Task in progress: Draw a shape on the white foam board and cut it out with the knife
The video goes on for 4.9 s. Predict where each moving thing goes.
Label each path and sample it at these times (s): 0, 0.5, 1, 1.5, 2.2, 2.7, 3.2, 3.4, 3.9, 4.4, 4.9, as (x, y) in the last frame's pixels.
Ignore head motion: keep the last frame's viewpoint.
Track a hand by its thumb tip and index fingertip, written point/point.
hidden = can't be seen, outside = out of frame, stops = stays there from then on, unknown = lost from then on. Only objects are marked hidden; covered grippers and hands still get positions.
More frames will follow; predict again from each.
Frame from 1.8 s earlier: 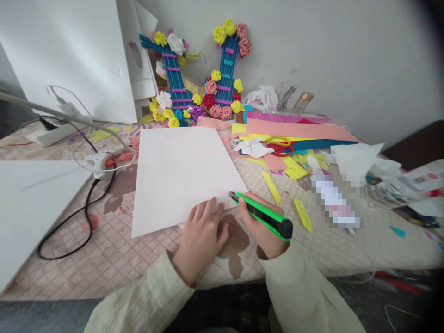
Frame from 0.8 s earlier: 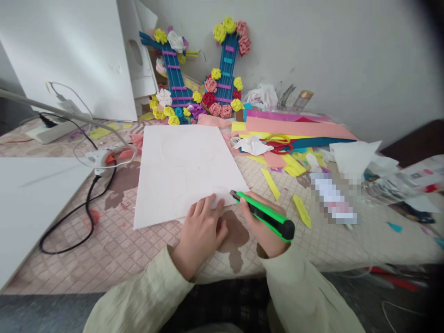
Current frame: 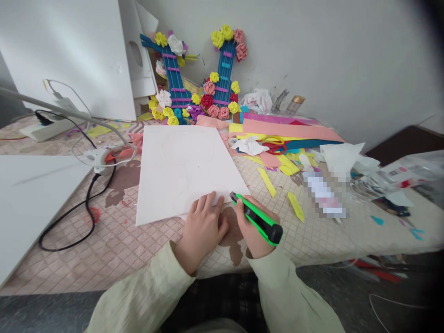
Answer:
white foam board: (186, 169) (186, 169) (186, 169) (186, 169) (184, 168) (185, 166) (191, 174) (193, 178) (184, 179) (171, 189) (168, 179)
green and black utility knife: (258, 219) (259, 224) (254, 231) (282, 235) (264, 197) (266, 197) (291, 186) (301, 182) (275, 165) (303, 192) (270, 176)
left hand: (224, 217)/(224, 199) (226, 217)/(224, 199) (227, 219)/(223, 200) (218, 215)/(224, 200) (216, 207)/(222, 199) (216, 211)/(224, 201) (174, 234)/(179, 212) (130, 219)/(113, 198) (156, 220)/(148, 205) (153, 241)/(148, 230) (182, 251)/(189, 265)
right hand: (242, 200)/(238, 204) (243, 203)/(239, 207) (239, 209)/(236, 212) (258, 208)/(255, 208) (247, 188)/(258, 177) (249, 189)/(261, 174) unknown

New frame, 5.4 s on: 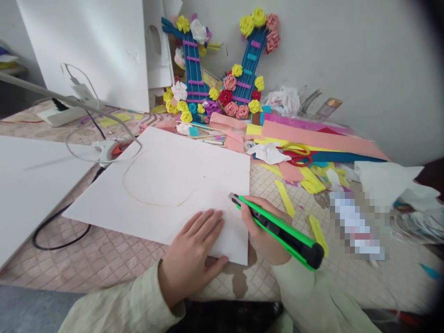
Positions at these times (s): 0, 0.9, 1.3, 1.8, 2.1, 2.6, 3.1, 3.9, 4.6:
green and black utility knife: (276, 230) (272, 233) (268, 236) (263, 239) (260, 241) (259, 243) (262, 248) (268, 255) (283, 257)
right hand: (245, 206)/(243, 200) (241, 206)/(239, 200) (239, 209)/(237, 202) (237, 211)/(235, 204) (236, 211)/(235, 206) (237, 213)/(235, 207) (240, 220)/(236, 210) (244, 225)/(238, 216) (252, 232)/(242, 222)

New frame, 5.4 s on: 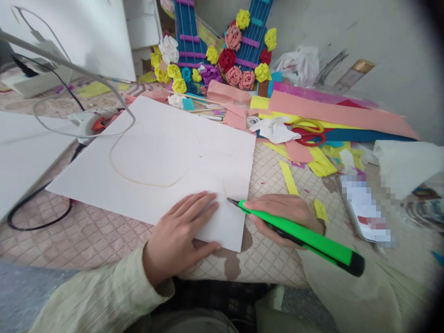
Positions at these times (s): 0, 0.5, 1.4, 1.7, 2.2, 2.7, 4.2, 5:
white foam board: (166, 166) (166, 166) (166, 166) (166, 166) (175, 164) (183, 179) (210, 144) (210, 144)
green and black utility knife: (297, 234) (306, 231) (321, 234) (323, 234) (342, 268) outside (243, 249) (233, 259)
left hand: (219, 244)/(218, 207) (219, 243)/(219, 206) (217, 242)/(218, 206) (216, 243)/(220, 206) (200, 251)/(203, 223) (142, 262)/(128, 230) (183, 214)/(193, 201) (187, 214)/(193, 201)
right hand: (257, 217)/(245, 210) (265, 219)/(250, 212) (278, 223)/(263, 215) (280, 225)/(265, 218) (283, 243)/(265, 231) outside/(254, 327) (211, 216)/(208, 203) (209, 221)/(200, 211)

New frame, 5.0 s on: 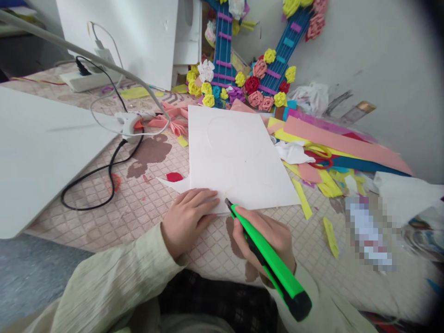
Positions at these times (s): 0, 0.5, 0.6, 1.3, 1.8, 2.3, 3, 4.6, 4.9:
white foam board: (234, 153) (234, 153) (234, 153) (234, 153) (234, 153) (234, 153) (234, 153) (241, 171) (246, 166)
green and black utility knife: (267, 255) (271, 258) (271, 259) (285, 257) (290, 258) (297, 254) (348, 265) (313, 264) (308, 267)
left hand: (215, 214)/(220, 203) (214, 213)/(220, 204) (214, 213)/(220, 204) (213, 213)/(220, 204) (214, 214)/(219, 204) (213, 214)/(220, 203) (214, 215)/(221, 202) (208, 237)/(224, 230) (204, 231)/(220, 222)
right hand: (242, 221)/(235, 211) (243, 225)/(236, 215) (244, 226)/(236, 215) (252, 229)/(243, 219) (255, 230)/(245, 222) (261, 232)/(250, 224) (299, 240)/(300, 225) (293, 227)/(291, 212) (289, 229)/(295, 218)

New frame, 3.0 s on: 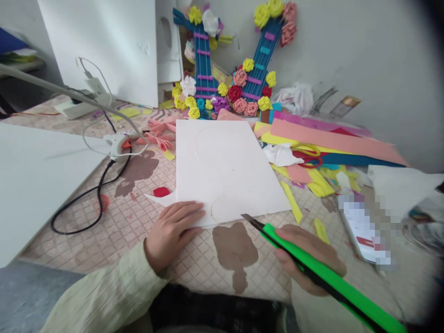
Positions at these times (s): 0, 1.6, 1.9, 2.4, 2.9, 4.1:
white foam board: (223, 166) (226, 180) (230, 174) (217, 180) (221, 187) (234, 173)
green and black utility knife: (319, 273) (293, 273) (289, 276) (288, 309) outside (378, 315)
left hand: (199, 227)/(206, 214) (190, 252)/(201, 244) (188, 246)/(200, 235) (232, 294)/(242, 249) (207, 253)/(224, 231) (229, 253)/(243, 243)
right hand: (278, 248)/(273, 234) (271, 236)/(273, 219) (267, 237)/(277, 224) (259, 264)/(272, 240) (318, 267)/(294, 239) (305, 265)/(288, 235)

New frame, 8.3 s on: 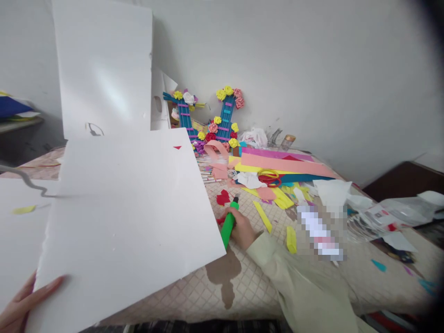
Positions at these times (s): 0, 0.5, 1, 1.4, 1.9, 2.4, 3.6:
white foam board: hidden (131, 185) (194, 222) (187, 229) (187, 213) stops
green and black utility knife: (229, 225) (229, 197) (266, 236) (288, 243) (256, 231) (244, 233) (241, 242)
right hand: (229, 224)/(224, 216) (228, 189)/(232, 186) (251, 230)/(259, 217) (264, 230)/(257, 221) (226, 235)/(224, 228) (216, 238)/(214, 238) (213, 242)/(212, 242)

